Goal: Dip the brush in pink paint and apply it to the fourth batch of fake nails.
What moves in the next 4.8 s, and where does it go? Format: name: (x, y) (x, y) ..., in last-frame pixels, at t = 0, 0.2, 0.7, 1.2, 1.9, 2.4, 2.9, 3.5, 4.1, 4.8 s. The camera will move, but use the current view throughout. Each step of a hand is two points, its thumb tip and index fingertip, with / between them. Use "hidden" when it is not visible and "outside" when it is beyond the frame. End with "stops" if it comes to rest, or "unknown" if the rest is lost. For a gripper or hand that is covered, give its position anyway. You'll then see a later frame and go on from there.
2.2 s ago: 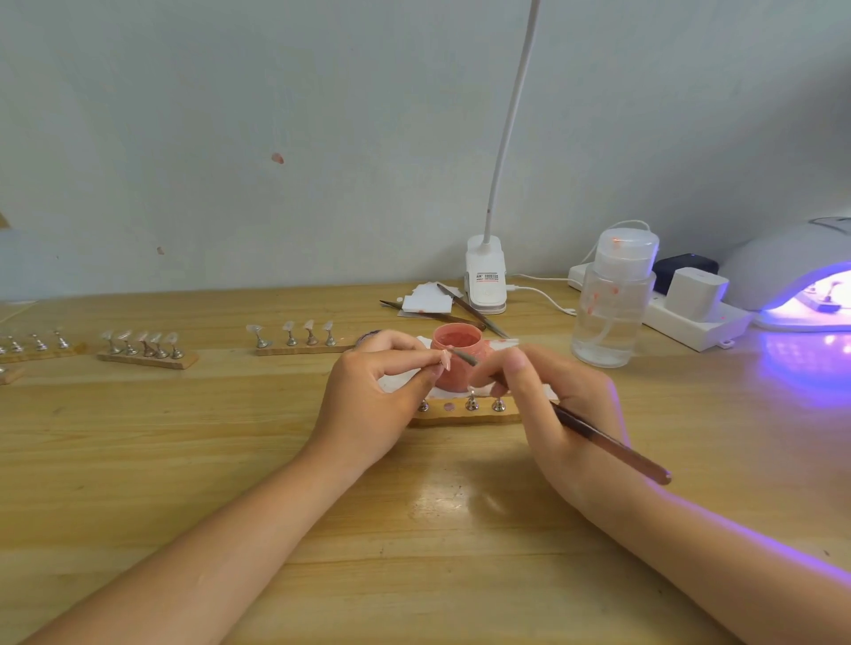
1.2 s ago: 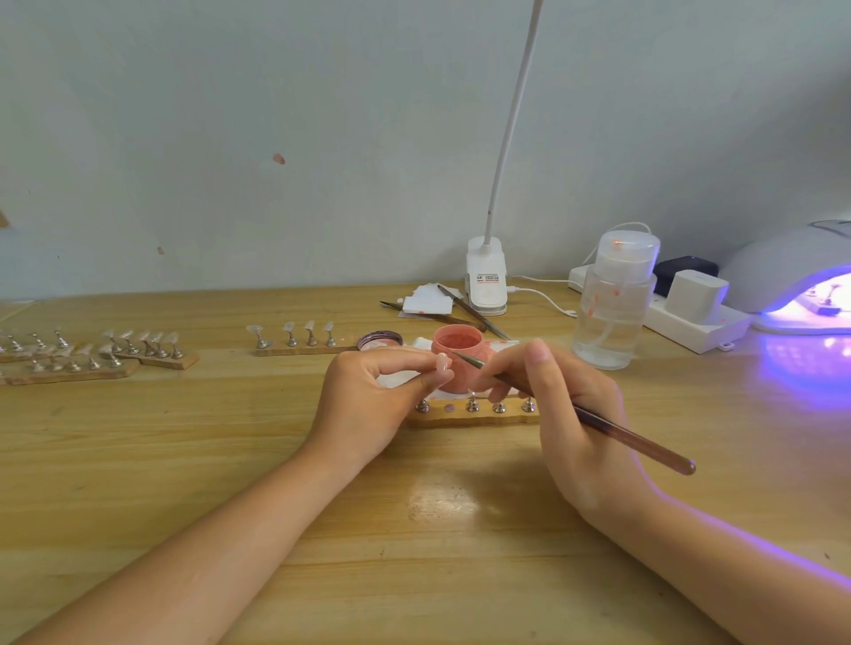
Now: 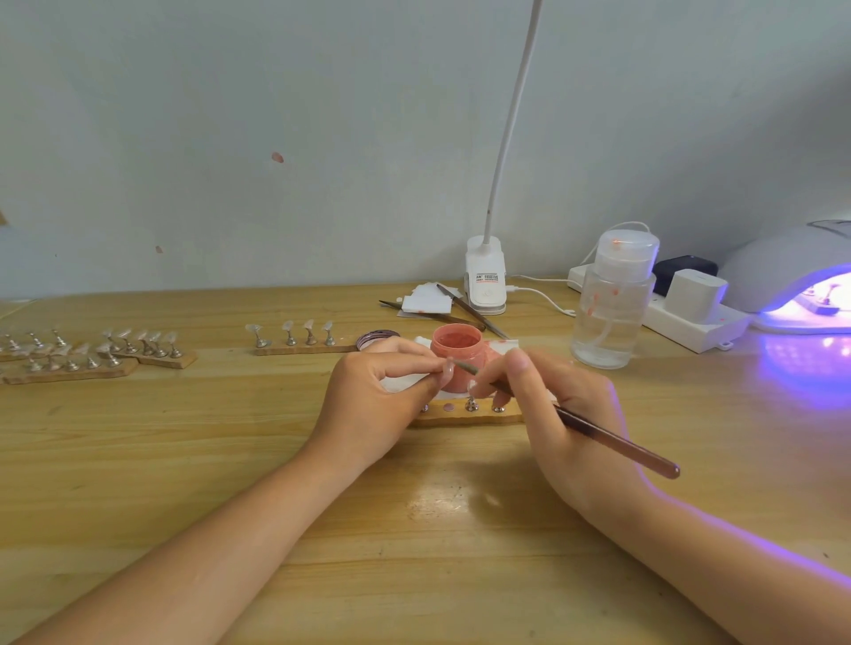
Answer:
brown-handled nail brush: (565, 416) (574, 418) (590, 403) (564, 396) (551, 396) (561, 404) (538, 433) (557, 430) (530, 448) (572, 423)
fake nail on metal peg: (444, 370) (445, 372) (443, 368) (455, 391) (452, 396) (447, 397) (457, 396) stops
left hand: (451, 373)/(457, 357) (454, 373)/(460, 357) (452, 374)/(454, 365) (467, 399)/(463, 391) (470, 404)/(449, 373) (447, 421)/(441, 374) (454, 416)/(451, 380) (452, 419)/(437, 398) (454, 414)/(445, 379) (454, 416)/(443, 378)
right hand: (516, 350)/(476, 395) (521, 353)/(482, 402) (540, 333)/(504, 358) (498, 345)/(495, 350) (491, 346)/(484, 349) (490, 351)/(456, 353) (467, 379)/(464, 410) (481, 374)/(474, 414) (450, 412)/(459, 422) (508, 354)/(480, 375)

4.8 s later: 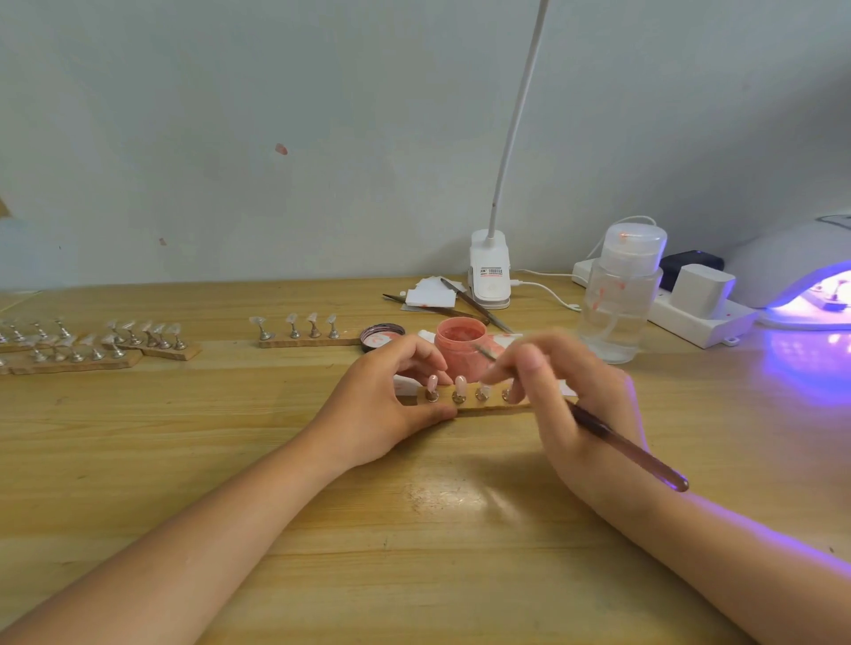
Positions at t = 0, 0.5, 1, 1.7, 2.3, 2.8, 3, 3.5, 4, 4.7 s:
brown-handled nail brush: (580, 415) (535, 403) (536, 412) (534, 415) (569, 266) (491, 283) (505, 273) (555, 263) (597, 300) (571, 422)
fake nail on metal peg: (483, 390) (481, 387) (481, 385) (473, 373) (442, 348) stops
left hand: (458, 409)/(448, 371) (456, 411)/(449, 373) (454, 411)/(450, 371) (467, 385)/(473, 375) (447, 354)/(453, 343) stops
right hand: (516, 346)/(487, 367) (470, 394)/(484, 376) (473, 392)/(485, 375) (461, 390)/(473, 362) (505, 243)/(492, 282) (429, 292)/(478, 308) (447, 269)/(491, 294) (506, 248)/(529, 276) (549, 257)/(532, 286) (522, 347)/(479, 375)

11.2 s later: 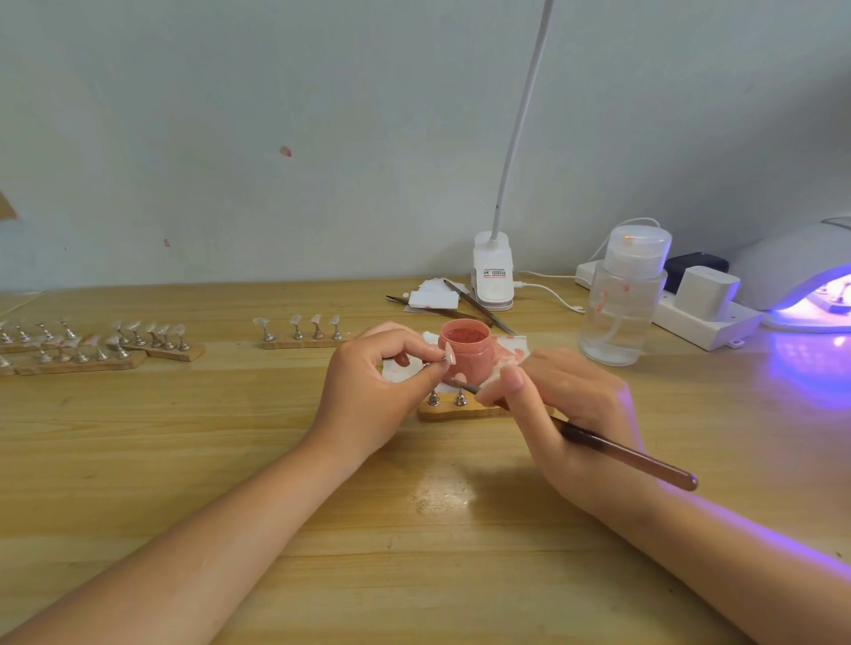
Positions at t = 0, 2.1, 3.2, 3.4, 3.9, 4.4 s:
brown-handled nail brush: (572, 432) (577, 420) (594, 314) (551, 260) (495, 285) (540, 261)
right hand: (502, 357)/(475, 388) (492, 355)/(474, 393) (512, 276)/(516, 294) (480, 247)/(517, 272) (434, 298)/(482, 314) (482, 254)/(520, 287)

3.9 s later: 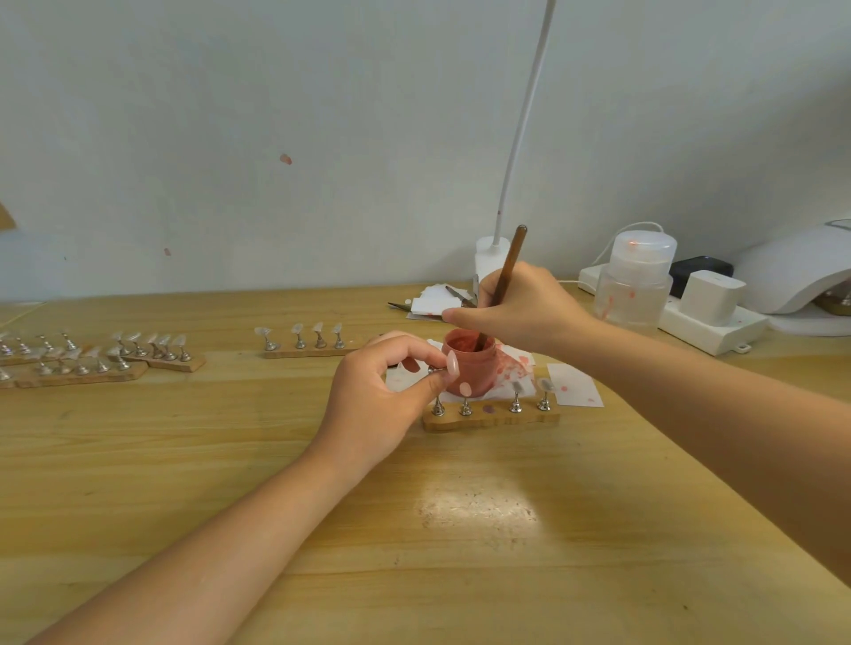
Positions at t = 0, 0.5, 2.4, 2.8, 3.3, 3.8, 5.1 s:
brown-handled nail brush: (499, 293) (544, 268) (578, 426) (593, 425) (587, 431) (584, 419) (598, 422)
left hand: (456, 372)/(458, 371) (456, 372)/(457, 371) (458, 376)/(462, 369) (459, 379)/(461, 371) (458, 375)/(460, 371) (461, 376)/(461, 369) (462, 364)/(474, 346)
right hand: (437, 306)/(486, 322) (485, 262)/(524, 294) (493, 360)/(473, 386) (514, 355)/(480, 397) (508, 362)/(475, 398) (513, 351)/(477, 386) (523, 350)/(482, 396)

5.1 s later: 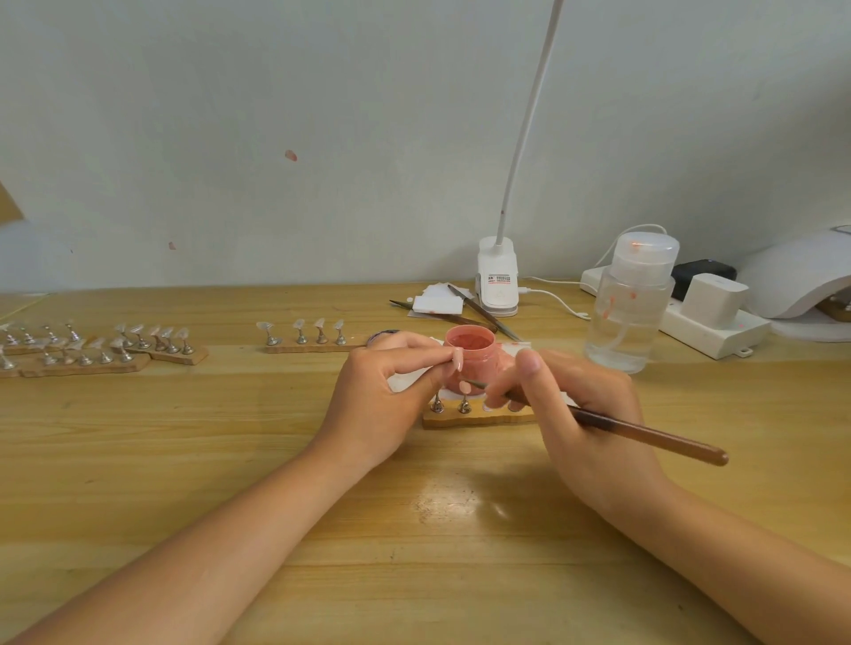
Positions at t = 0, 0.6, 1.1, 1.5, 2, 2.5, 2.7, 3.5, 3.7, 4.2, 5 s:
brown-handled nail brush: (596, 420) (597, 414) (589, 414) (591, 411) (603, 408) (599, 412) (589, 416) (586, 413) (580, 410) (596, 407) (594, 427)
left hand: (461, 362)/(474, 344) (452, 366)/(465, 335) (453, 368)/(465, 339) (454, 367)/(463, 337) (457, 370)/(467, 349) (456, 370)/(468, 355) (456, 369)/(470, 356) (456, 372)/(472, 356) (454, 370)/(473, 356) (456, 370)/(468, 351) (461, 371)/(463, 368)
right hand: (522, 347)/(480, 393) (525, 343)/(487, 396) (519, 345)/(484, 393) (527, 338)/(485, 383) (544, 336)/(488, 389) (540, 340)/(487, 394) (526, 344)/(482, 396) (520, 344)/(478, 390) (514, 343)/(474, 382) (528, 334)/(484, 382) (525, 351)/(482, 401)

